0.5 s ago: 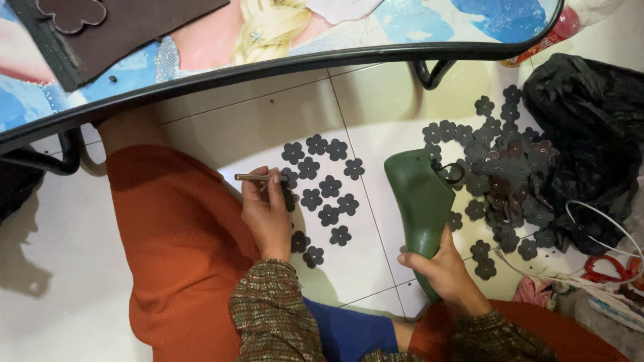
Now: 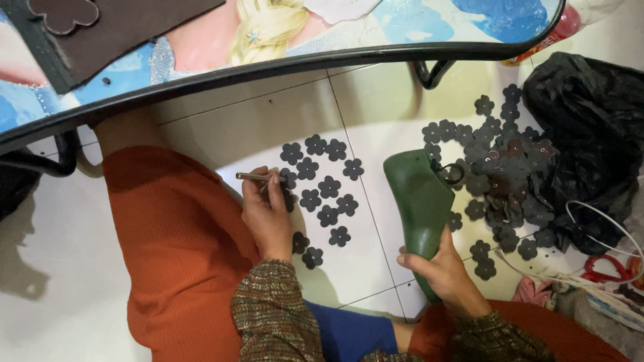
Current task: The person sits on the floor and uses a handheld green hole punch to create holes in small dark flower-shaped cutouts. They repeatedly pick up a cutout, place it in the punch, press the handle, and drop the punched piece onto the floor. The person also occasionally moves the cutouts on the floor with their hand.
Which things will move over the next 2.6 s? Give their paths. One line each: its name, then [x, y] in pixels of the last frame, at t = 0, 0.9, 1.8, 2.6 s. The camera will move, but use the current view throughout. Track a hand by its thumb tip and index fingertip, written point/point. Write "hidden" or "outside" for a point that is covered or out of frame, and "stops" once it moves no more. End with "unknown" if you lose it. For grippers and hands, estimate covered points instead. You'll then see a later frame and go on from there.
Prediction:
green plastic shoe last: [421, 211] [402, 231] [394, 212] [395, 223]
thin metal punch rod: [254, 177] [285, 178] [246, 176] [224, 179]
small dark flower cutout: [288, 178] [288, 178] [288, 178] [246, 179]
left hand: [273, 177]/[268, 173] [288, 181]/[285, 169] [267, 172]/[266, 168] [242, 181]/[239, 185]
right hand: [404, 257]/[428, 217] [377, 300]/[394, 253] [375, 276]/[392, 224] [385, 276]/[407, 230]

